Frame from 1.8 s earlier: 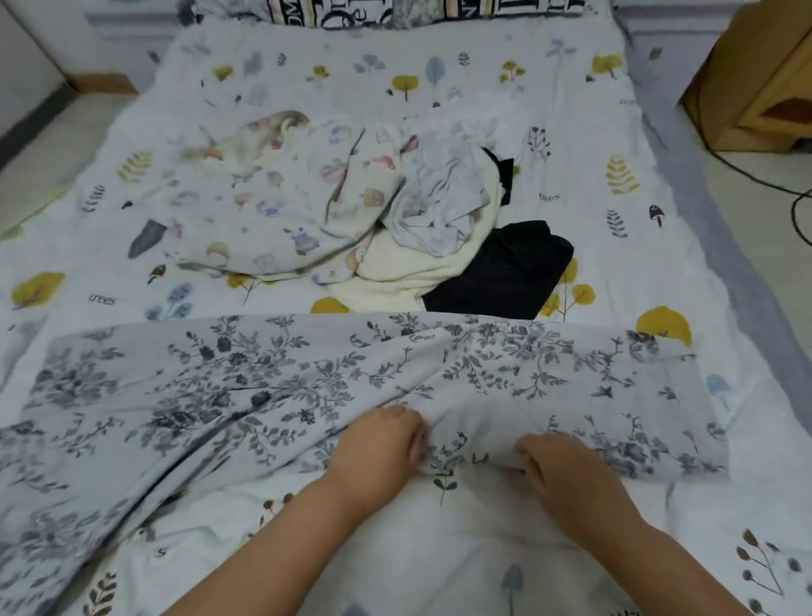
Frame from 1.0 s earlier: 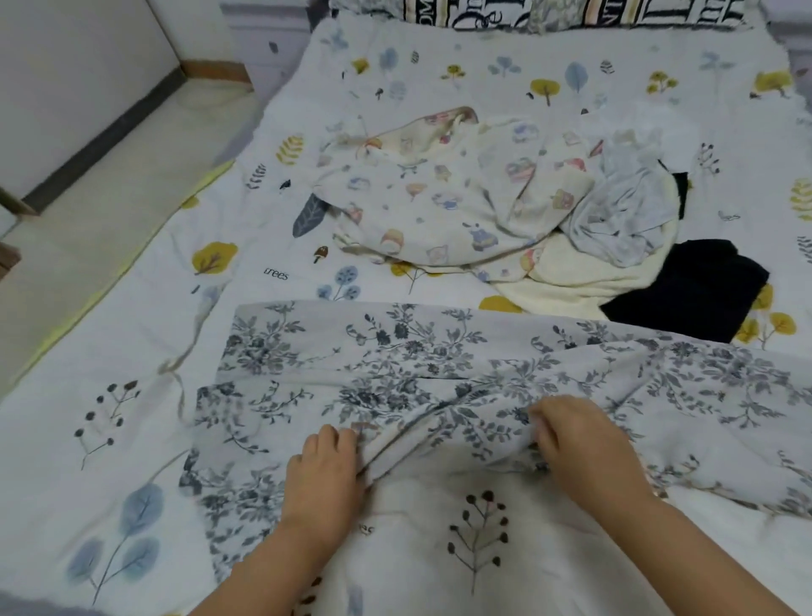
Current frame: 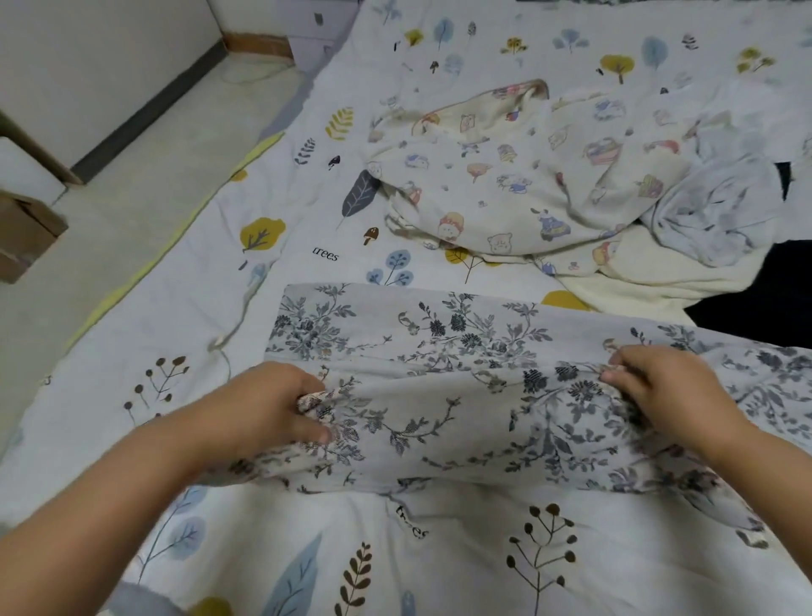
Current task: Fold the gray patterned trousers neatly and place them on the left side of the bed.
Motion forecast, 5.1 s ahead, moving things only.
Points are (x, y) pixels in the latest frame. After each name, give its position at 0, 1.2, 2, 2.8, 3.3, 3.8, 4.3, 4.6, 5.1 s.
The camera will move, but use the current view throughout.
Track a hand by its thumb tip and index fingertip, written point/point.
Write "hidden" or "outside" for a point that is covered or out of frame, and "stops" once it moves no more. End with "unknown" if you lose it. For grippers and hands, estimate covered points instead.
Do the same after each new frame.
gray floral trousers: (558, 406) (546, 399) (494, 371) (529, 359) (533, 365) (540, 384) (567, 389) (557, 389) (575, 386)
left hand: (338, 438)/(321, 426) (323, 279)/(304, 264) (296, 274)/(267, 268) (252, 384)/(224, 414) (182, 364)/(185, 375) unknown
right hand: (596, 373)/(618, 386) (571, 291)/(585, 295) (510, 289)/(532, 265) (496, 408)/(512, 363) (640, 421)/(629, 403) (610, 469)/(614, 428) (748, 525)/(749, 535) (769, 521)/(760, 527) (773, 453)/(780, 468)

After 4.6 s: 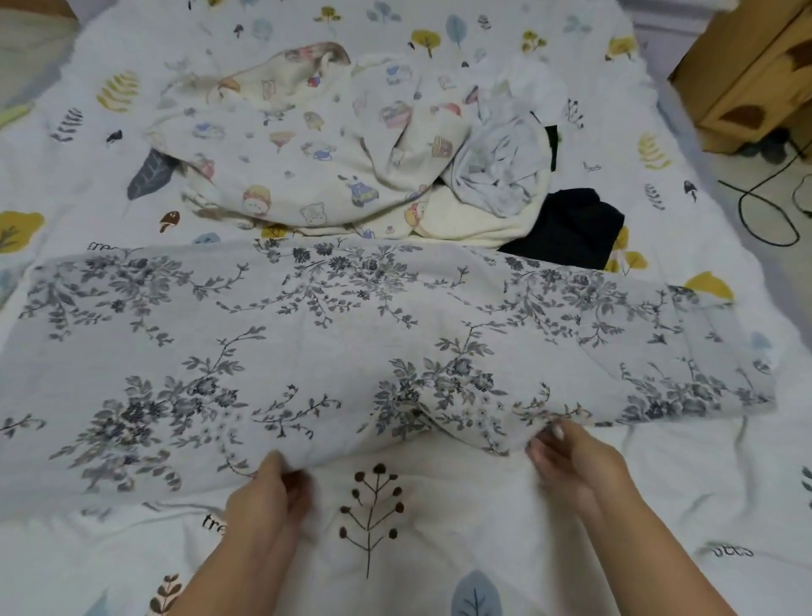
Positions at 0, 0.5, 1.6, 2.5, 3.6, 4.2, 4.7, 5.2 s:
gray floral trousers: (374, 349) (388, 343) (380, 395) (372, 385) (346, 352) (299, 355) (257, 359) (156, 364)
left hand: (287, 455)/(297, 460) (269, 409)/(277, 414) (232, 494)/(231, 514) (209, 426)/(192, 414) (76, 282)/(56, 298) (8, 271)/outside (3, 389)/outside outside
right hand: (552, 422)/(544, 429) (548, 365)/(552, 376) (553, 473)/(565, 482) (454, 419)/(467, 388) (361, 267)/(378, 263) (338, 255)/(346, 242) (185, 259)/(197, 234) (55, 248)/outside

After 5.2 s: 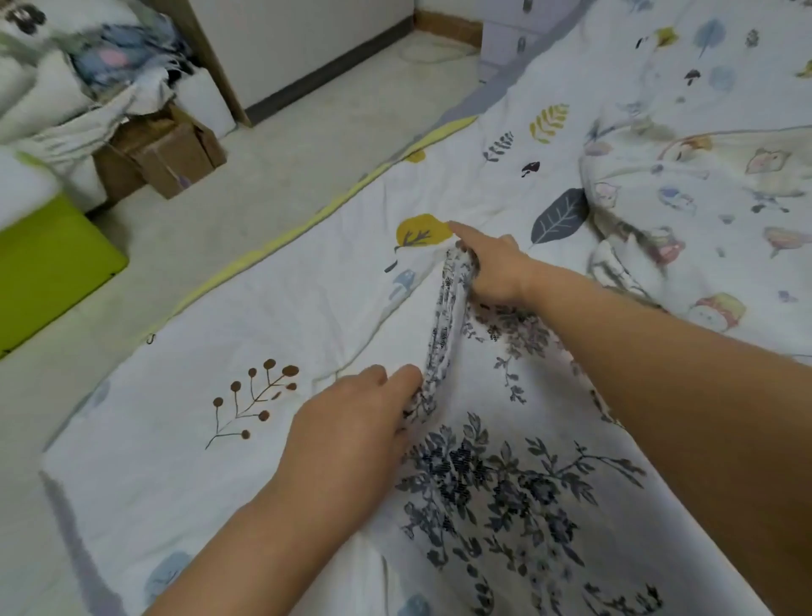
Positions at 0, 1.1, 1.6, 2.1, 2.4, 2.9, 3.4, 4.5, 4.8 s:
gray floral trousers: (546, 495) outside outside outside outside outside outside outside outside
left hand: (413, 410)/(408, 394) outside unknown
right hand: (472, 280)/(446, 223) outside outside outside outside outside outside outside outside

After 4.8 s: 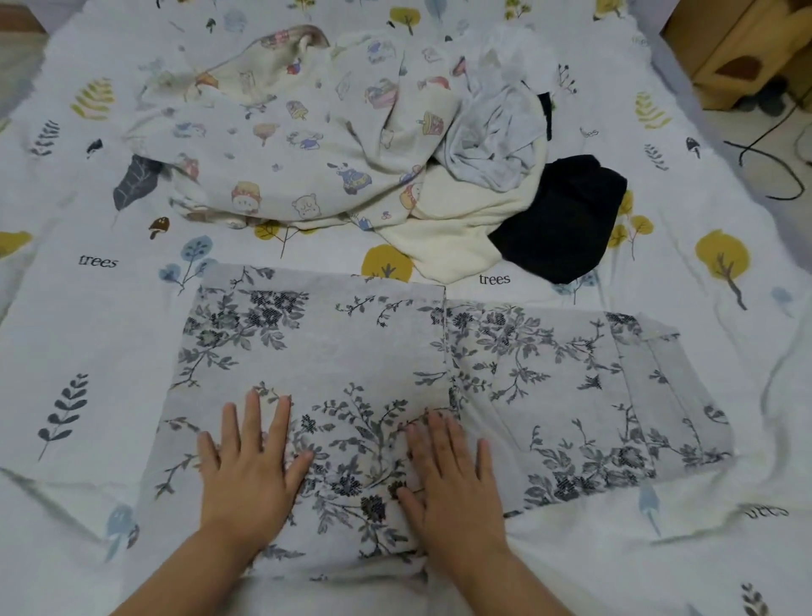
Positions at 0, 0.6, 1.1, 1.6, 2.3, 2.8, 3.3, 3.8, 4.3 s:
gray floral trousers: (393, 406) (390, 396) (429, 385) (399, 346) (303, 416) (322, 417) (322, 417) (327, 426) (322, 420)
left hand: (302, 448)/(270, 393) (521, 420)/(508, 371) (517, 414)/(499, 368) (365, 209)/(417, 257) (256, 342)/(238, 300) (315, 378)/(302, 326) (310, 425)/(305, 373) (237, 389)/(179, 402) (215, 393)/(170, 393)
right hand: (398, 486)/(414, 446) (684, 425)/(728, 410) (683, 411)/(698, 414) (371, 387)/(385, 344) (330, 407)/(320, 368) (363, 372)/(386, 323) (351, 445)/(378, 403) (425, 403)/(442, 398) (411, 392)/(425, 380)

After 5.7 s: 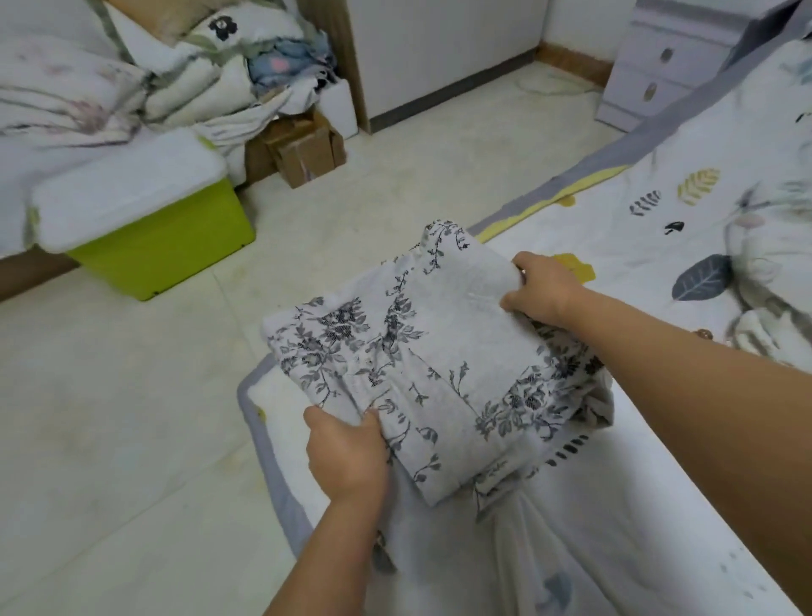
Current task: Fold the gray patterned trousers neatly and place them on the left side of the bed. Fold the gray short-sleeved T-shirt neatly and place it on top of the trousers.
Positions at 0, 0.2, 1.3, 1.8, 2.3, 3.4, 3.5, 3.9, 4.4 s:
gray floral trousers: (438, 362) (432, 377) (448, 362) (448, 362) (448, 362) hidden hidden hidden hidden
left hand: (369, 409)/(332, 419) (369, 413)/(304, 413) (450, 409)/(446, 410) (691, 558)/(663, 532) outside outside outside outside unknown
right hand: (501, 300)/(509, 278) (519, 305)/(532, 267) (501, 430)/(493, 437) outside unknown

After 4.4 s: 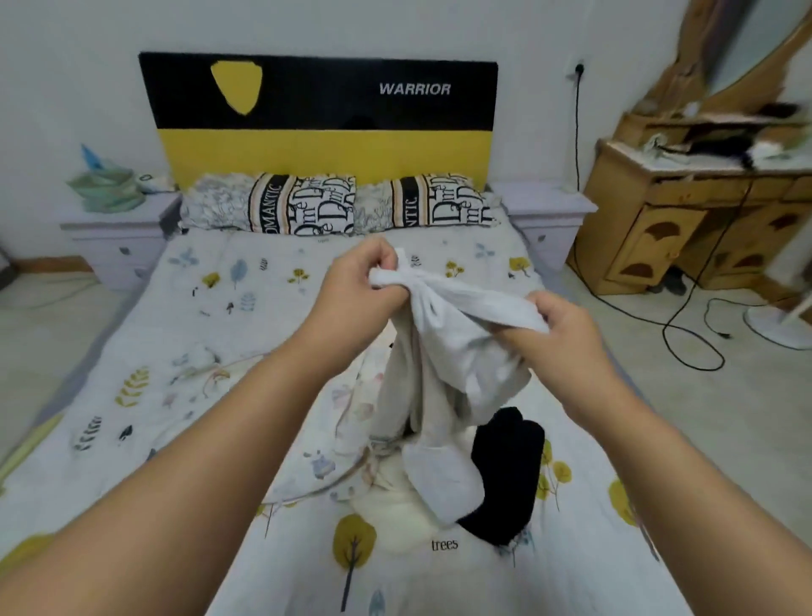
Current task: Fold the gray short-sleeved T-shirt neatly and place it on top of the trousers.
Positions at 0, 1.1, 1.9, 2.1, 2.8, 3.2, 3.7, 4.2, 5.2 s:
light gray T-shirt: (450, 368) (438, 352) (397, 477) (437, 504) (324, 442) (268, 419) (351, 417) (391, 513) (413, 544)
right hand: (490, 322)/(517, 334) (627, 280)/(611, 299) (663, 313)/(662, 327) (633, 101)/(632, 101) outside/(379, 467) outside/(219, 469) (646, 317)/(596, 306) outside (770, 359)/outside

